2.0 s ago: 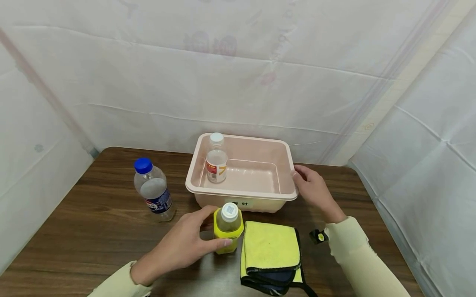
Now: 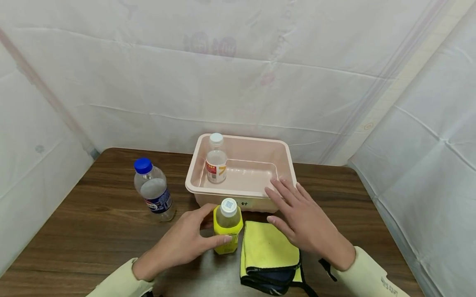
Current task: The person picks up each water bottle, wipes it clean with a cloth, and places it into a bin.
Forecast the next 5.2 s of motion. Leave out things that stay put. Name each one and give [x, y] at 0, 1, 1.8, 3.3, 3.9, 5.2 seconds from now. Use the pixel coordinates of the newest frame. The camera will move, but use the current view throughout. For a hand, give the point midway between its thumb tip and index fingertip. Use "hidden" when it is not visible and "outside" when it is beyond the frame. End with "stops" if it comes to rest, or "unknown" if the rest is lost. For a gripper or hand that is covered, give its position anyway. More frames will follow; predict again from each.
yellow and black cloth: [271, 255] [271, 255] [269, 255] [265, 249] [251, 236] [249, 236]
right hand: [261, 205] [250, 232] [244, 252] [253, 229] [245, 216] [241, 214]

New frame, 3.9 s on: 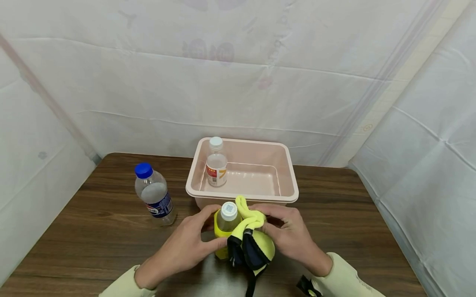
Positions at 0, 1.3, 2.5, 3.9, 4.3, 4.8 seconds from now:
yellow and black cloth: [251, 239] [249, 239] [253, 270] stops
right hand: [245, 219] [241, 217] [238, 255] stops

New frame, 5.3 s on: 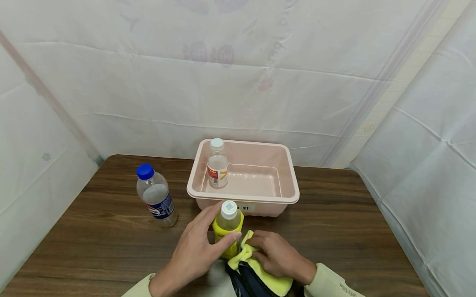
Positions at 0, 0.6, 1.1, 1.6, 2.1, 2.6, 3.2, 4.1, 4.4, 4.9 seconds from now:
yellow and black cloth: [257, 271] [258, 271] [257, 271] [257, 262] [252, 240] [244, 237] [246, 240] [250, 242] [248, 248] [247, 263]
right hand: [242, 253] [241, 252] [242, 253] [244, 243] [249, 219] [238, 219] [240, 220] [241, 221] [239, 227] [238, 242]

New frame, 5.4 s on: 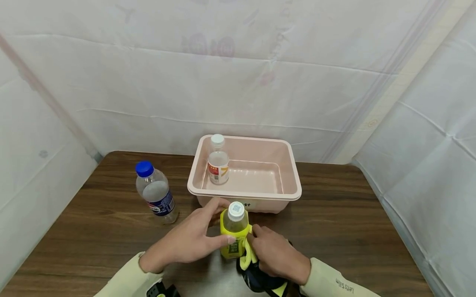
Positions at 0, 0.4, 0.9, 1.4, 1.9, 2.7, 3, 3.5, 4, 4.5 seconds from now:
yellow and black cloth: [254, 266] [254, 266] [254, 267] [256, 264] [259, 253] [259, 243] [256, 232] [251, 231] [250, 235] [249, 244]
right hand: [247, 250] [249, 253] [249, 252] [246, 244] [250, 232] [252, 222] [248, 213] [242, 212] [249, 216] [244, 225]

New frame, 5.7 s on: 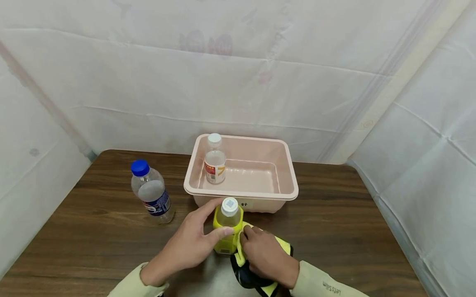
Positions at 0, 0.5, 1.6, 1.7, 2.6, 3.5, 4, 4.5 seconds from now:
yellow and black cloth: [256, 263] [256, 264] [251, 259] [253, 251] [248, 234] [249, 240] [247, 257] [260, 266]
left hand: [228, 214] [230, 216] [224, 220] [226, 221] [226, 219] [227, 223] stops
right hand: [240, 248] [239, 250] [238, 236] [242, 230] [245, 214] [238, 218] [239, 239] [243, 257]

